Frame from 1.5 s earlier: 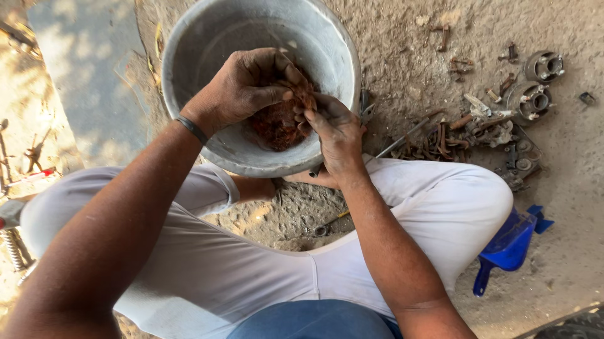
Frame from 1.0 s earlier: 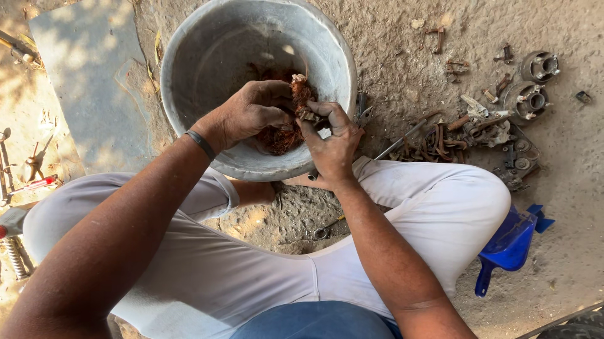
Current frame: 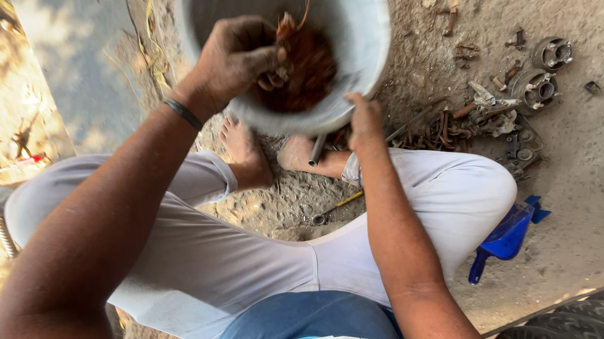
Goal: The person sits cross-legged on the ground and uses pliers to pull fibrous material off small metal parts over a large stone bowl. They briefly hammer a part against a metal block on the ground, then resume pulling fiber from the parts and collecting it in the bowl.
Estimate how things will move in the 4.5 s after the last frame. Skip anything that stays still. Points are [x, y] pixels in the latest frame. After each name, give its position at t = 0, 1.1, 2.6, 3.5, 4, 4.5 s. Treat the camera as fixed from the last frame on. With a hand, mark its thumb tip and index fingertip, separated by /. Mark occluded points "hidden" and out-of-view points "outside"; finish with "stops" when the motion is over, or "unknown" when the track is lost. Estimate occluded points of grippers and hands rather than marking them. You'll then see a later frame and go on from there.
grey metal basin: [283, 40] outside stops
copper-wound metal coil part: [281, 45] [283, 67] [275, 75] [277, 70] [279, 70] [275, 74]
steel-handled hammer: [318, 149] [318, 149] [254, 76] [231, 44] [249, 56] [242, 63]
left hand: [283, 50]/[283, 49] [280, 62]/[273, 64] [282, 85]/[269, 84] [284, 77]/[272, 77] stops
right hand: [344, 86]/[345, 89] [324, 62]/[330, 82] [272, 78]/[277, 96] [269, 50]/[273, 72] [278, 53]/[281, 79] [265, 63]/[272, 89]

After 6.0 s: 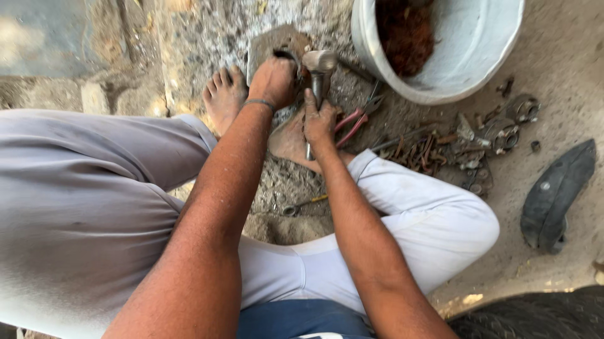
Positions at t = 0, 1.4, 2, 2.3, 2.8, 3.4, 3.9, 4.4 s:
copper-wound metal coil part: [297, 66] [306, 60] [303, 62] [306, 63] stops
steel-handled hammer: [317, 85] [325, 77] [320, 86] [371, 57] [353, 56] [369, 65] [338, 93] [317, 124]
short dark metal rod: [355, 70] [355, 70] [355, 70] [355, 70] [355, 70] [355, 70] [355, 70] [359, 46]
left hand: [306, 84]/[295, 75] [315, 63]/[296, 56] [317, 70]/[296, 60] [312, 65]/[300, 61] [310, 64]/[301, 61] [312, 70]/[300, 64] [318, 81]/[298, 68] [324, 74]/[304, 67]
right hand: [301, 55]/[301, 83] [311, 66]/[309, 86] [315, 63]/[313, 89] [358, 56]/[340, 69] [342, 54]/[330, 65] [347, 60]/[332, 77] [328, 92]/[344, 105] [340, 43]/[342, 22]

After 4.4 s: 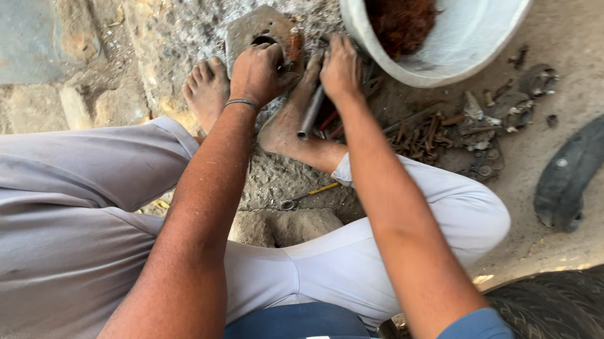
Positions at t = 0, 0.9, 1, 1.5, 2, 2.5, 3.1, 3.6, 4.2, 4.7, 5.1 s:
copper-wound metal coil part: [293, 51] [299, 63] [300, 65] [303, 72] [291, 60] [284, 67] [286, 62] [284, 65] [285, 61] [288, 58] [291, 61]
steel-handled hammer: [313, 108] [313, 108] [313, 108] [313, 108] [338, 76] [305, 79] [309, 76] [305, 76] [309, 69] [314, 72] [318, 72]
short dark metal rod: [327, 40] [398, 157] [413, 192] [308, 169] hidden hidden hidden hidden hidden hidden hidden
left hand: [310, 63]/[287, 57] [343, 60]/[364, 33] [349, 81]/[355, 72] [287, 153]/[275, 135] [303, 69]/[283, 61] [293, 70]/[276, 61] [299, 73]/[278, 70] [302, 71]/[280, 64] stops
right hand: [326, 26]/[327, 2] [318, 68]/[337, 48] [322, 90]/[338, 71] [285, 131]/[301, 127] [316, 82]/[325, 99] [284, 76]/[285, 99] [304, 74]/[296, 81] [293, 66]/[303, 95] [297, 73]/[298, 109] [301, 71]/[305, 100] [296, 77]/[302, 99]

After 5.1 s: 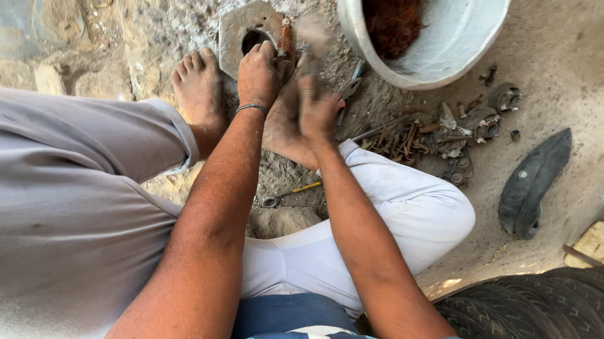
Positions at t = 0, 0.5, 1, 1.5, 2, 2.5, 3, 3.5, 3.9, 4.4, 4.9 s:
steel-handled hammer: [310, 58] [324, 52] [351, 57] [358, 50] [310, 50] [295, 56] [297, 59] [295, 57] [345, 62] [375, 56] [386, 44]
left hand: [293, 51]/[277, 44] [292, 48]/[276, 41] [292, 44]/[277, 38] [293, 45]/[276, 39] [293, 41]/[277, 30] [292, 51]/[279, 41] [292, 50]/[277, 39] [290, 51]/[277, 41] [292, 52]/[276, 39] stops
right hand: [291, 54]/[294, 78] [312, 54]/[303, 66] [350, 46]/[328, 68] [327, 38]/[317, 55] [305, 36]/[295, 72] [286, 58]/[288, 91] [284, 56]/[289, 90] [280, 56]/[285, 82] [326, 50]/[316, 75] [343, 50]/[325, 69] [348, 46]/[331, 63]

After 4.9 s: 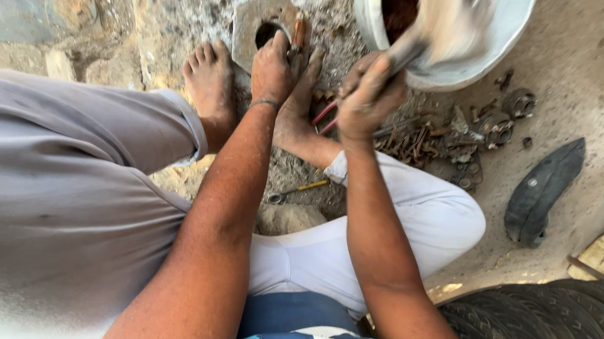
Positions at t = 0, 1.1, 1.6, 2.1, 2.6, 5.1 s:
grey metal basin: [444, 22] [444, 22] [444, 22] [444, 22] [444, 22] [330, 3]
steel-handled hammer: [413, 45] [386, 61] [390, 46] [392, 29] [322, 47] hidden
right hand: [372, 45]/[350, 62] [346, 50]/[334, 68] [359, 44]/[344, 64] [371, 43]/[349, 53] [312, 40]/[307, 73] [360, 94]/[359, 84]

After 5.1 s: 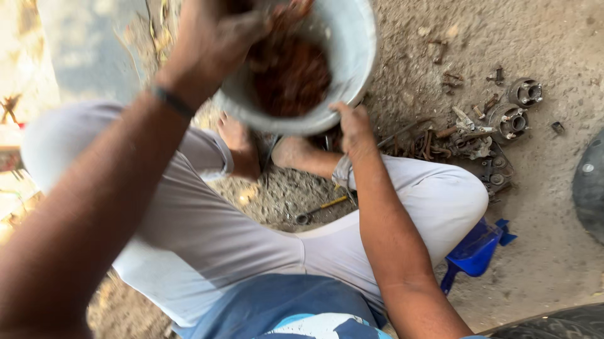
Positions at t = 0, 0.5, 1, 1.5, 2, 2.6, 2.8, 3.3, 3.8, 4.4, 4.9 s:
grey metal basin: [291, 47] [260, 69] [260, 60] stops
copper-wound metal coil part: hidden [275, 34] [291, 47] [285, 50] [290, 48] [273, 33] [263, 17] [295, 51] [291, 49] [297, 58] [304, 59]
right hand: [330, 99]/[333, 97] [338, 76]/[358, 69] [297, 48]/[299, 46] [295, 54]/[296, 48] [302, 51]/[303, 48] [281, 66]/[285, 69] [281, 88]/[288, 81] [299, 56]/[292, 61] [296, 58]/[298, 62] [290, 58]/[287, 59] [296, 57]/[296, 59]

